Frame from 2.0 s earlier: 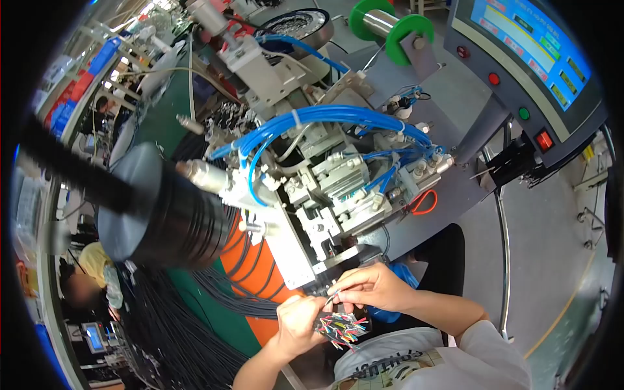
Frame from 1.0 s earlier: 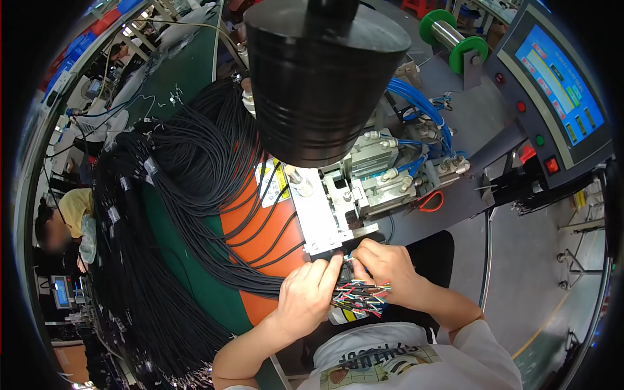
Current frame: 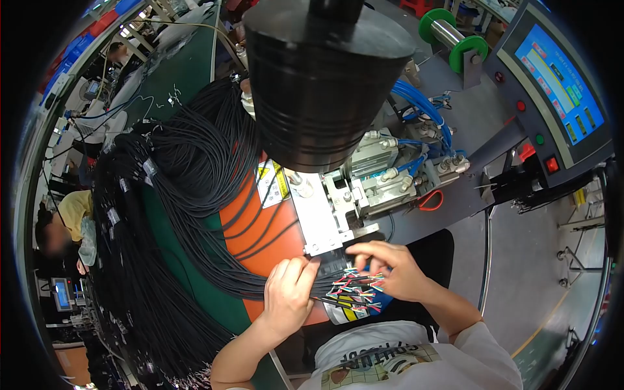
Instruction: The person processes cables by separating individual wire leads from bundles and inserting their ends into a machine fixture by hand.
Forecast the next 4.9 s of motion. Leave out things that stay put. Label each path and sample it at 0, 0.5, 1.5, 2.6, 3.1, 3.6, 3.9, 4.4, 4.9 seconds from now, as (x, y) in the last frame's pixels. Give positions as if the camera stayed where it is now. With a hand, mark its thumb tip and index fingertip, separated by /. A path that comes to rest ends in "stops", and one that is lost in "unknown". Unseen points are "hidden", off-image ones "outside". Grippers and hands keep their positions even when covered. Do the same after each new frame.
left hand: (312, 283)/(318, 262) (337, 295)/(326, 274) (338, 295)/(334, 280) (337, 291)/(339, 274) (335, 289)/(348, 263) (335, 286)/(347, 260) (307, 289)/(319, 265) (332, 298)/(326, 275) (335, 291)/(331, 270)
right hand: (356, 274)/(352, 259) (351, 277)/(343, 267) (353, 273)/(335, 266) (350, 266)/(354, 263) (354, 262)/(356, 257) (353, 260)/(355, 256) (357, 259)/(362, 256) (348, 281)/(338, 264) (352, 265)/(339, 255)

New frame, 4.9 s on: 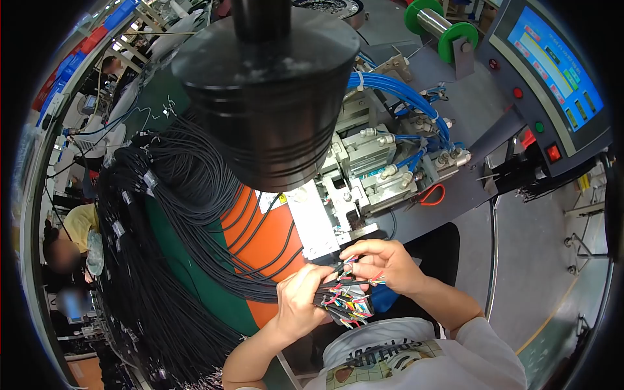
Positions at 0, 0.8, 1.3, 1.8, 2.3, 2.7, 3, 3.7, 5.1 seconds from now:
left hand: (337, 292)/(331, 272) (337, 305)/(332, 288) (338, 294)/(337, 283) (338, 297)/(350, 264) (335, 299)/(348, 260) (334, 301)/(347, 261) (336, 302)/(347, 261) (336, 289)/(345, 260) (310, 288)/(318, 267)
right hand: (352, 266)/(339, 256) (351, 274)/(339, 270) (352, 273)/(352, 265) (357, 266)/(360, 260) (359, 271)/(358, 258) (362, 272)/(355, 257) (363, 276)/(354, 257) (357, 260)/(356, 254) (354, 259)/(358, 254)

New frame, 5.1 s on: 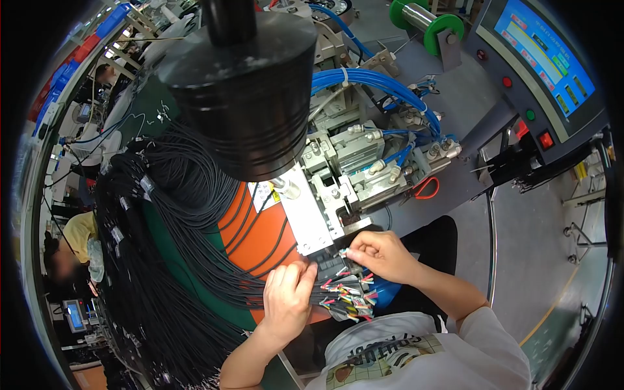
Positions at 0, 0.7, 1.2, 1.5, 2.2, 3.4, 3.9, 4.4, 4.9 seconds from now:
bundle of black cables with colored wire ends: (244, 291) (252, 286) (255, 285) (252, 283) (256, 285) (248, 285) (251, 284) stops
left hand: (306, 285)/(313, 264) (332, 290)/(333, 271) (334, 288)/(336, 276) (339, 290)/(332, 278) (333, 287)/(342, 258) (319, 287)/(327, 268) (335, 294)/(334, 266) (334, 306)/(332, 275) (339, 289)/(335, 277)
right hand: (349, 254)/(352, 249) (344, 262)/(338, 260) (350, 263)/(338, 260) (346, 266)/(342, 260) (352, 260)/(353, 253) (347, 281)/(335, 271) (349, 265)/(344, 253) (348, 270)/(340, 260) (346, 271)/(336, 260)

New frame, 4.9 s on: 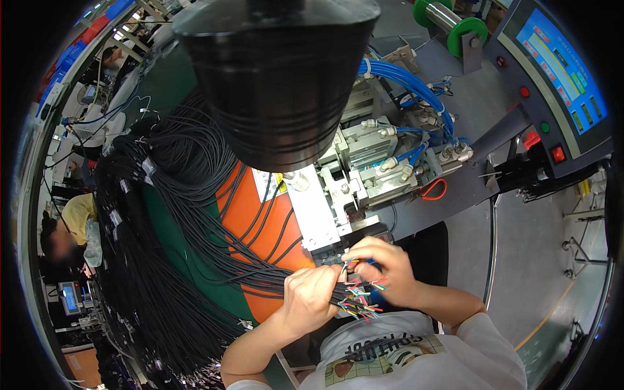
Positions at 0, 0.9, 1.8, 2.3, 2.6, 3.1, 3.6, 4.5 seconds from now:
bundle of black cables with colored wire ends: (255, 274) (258, 275) (262, 275) (261, 274) (261, 273) (257, 274) (240, 270) (251, 271)
left hand: (342, 286)/(339, 274) (334, 284)/(346, 254) (333, 292)/(347, 255) (335, 284)/(346, 251) (337, 278)/(345, 250) (336, 281)/(345, 254) (308, 281)/(315, 260) (335, 291)/(331, 267)
right hand: (351, 269)/(342, 257) (355, 256)/(365, 254) (356, 259)/(358, 252) (356, 260)/(361, 254) (358, 255)/(358, 245) (354, 255)/(351, 247) (352, 253)/(355, 250) (350, 266)/(339, 261)

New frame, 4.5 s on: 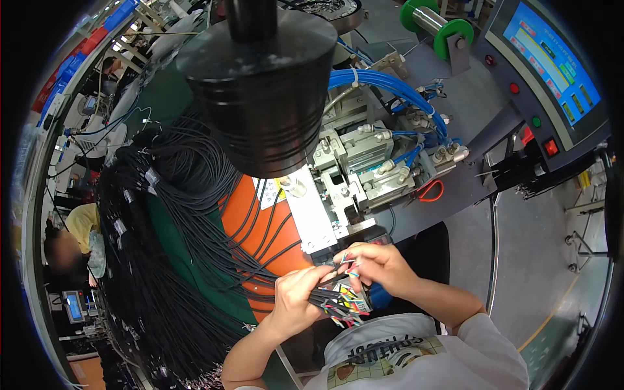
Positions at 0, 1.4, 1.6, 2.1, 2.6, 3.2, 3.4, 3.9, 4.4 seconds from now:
bundle of black cables with colored wire ends: (253, 275) (260, 278) (260, 278) (261, 280) (259, 277) (242, 269) (250, 269) (256, 277) (250, 272)
left hand: (335, 293)/(331, 270) (337, 290)/(347, 260) (335, 287)/(346, 259) (333, 287)/(343, 257) (334, 284)/(343, 256) (307, 281)/(310, 261) (325, 281)/(324, 268) (338, 290)/(337, 269) (325, 283)/(334, 286)
right hand: (348, 268)/(338, 264) (355, 259)/(363, 259) (354, 258)/(360, 257) (354, 262)/(360, 257) (355, 254)/(355, 245) (358, 253)/(358, 245) (352, 283)/(338, 266) (354, 264)/(346, 259) (353, 273)/(339, 267)

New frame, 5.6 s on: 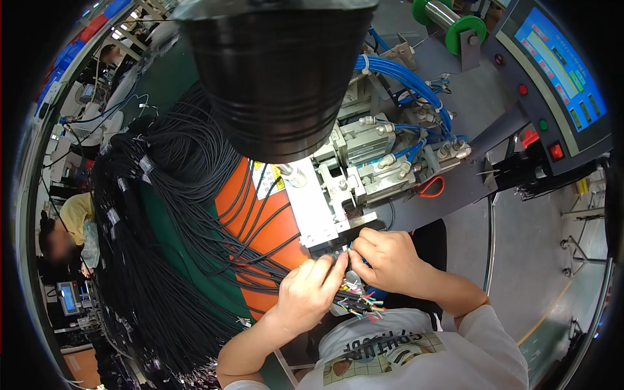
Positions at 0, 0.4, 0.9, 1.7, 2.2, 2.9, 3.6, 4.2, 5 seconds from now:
bundle of black cables with colored wire ends: (257, 268) (259, 268) (258, 266) (240, 259) (251, 267) (256, 265) stops
left hand: (335, 280)/(345, 254) (335, 280)/(344, 254) (335, 276)/(342, 252) (310, 268)/(310, 250) (332, 287)/(331, 274) (334, 270)/(332, 257) (336, 278)/(342, 258) (343, 269)/(335, 268) (329, 283)/(337, 250)
right hand: (354, 254)/(363, 253) (354, 254)/(359, 249) (354, 251)/(356, 245) (352, 259)/(350, 244) (351, 275)/(339, 257) (351, 252)/(343, 244) (353, 249)/(345, 249) (351, 259)/(340, 249) (356, 253)/(359, 249)

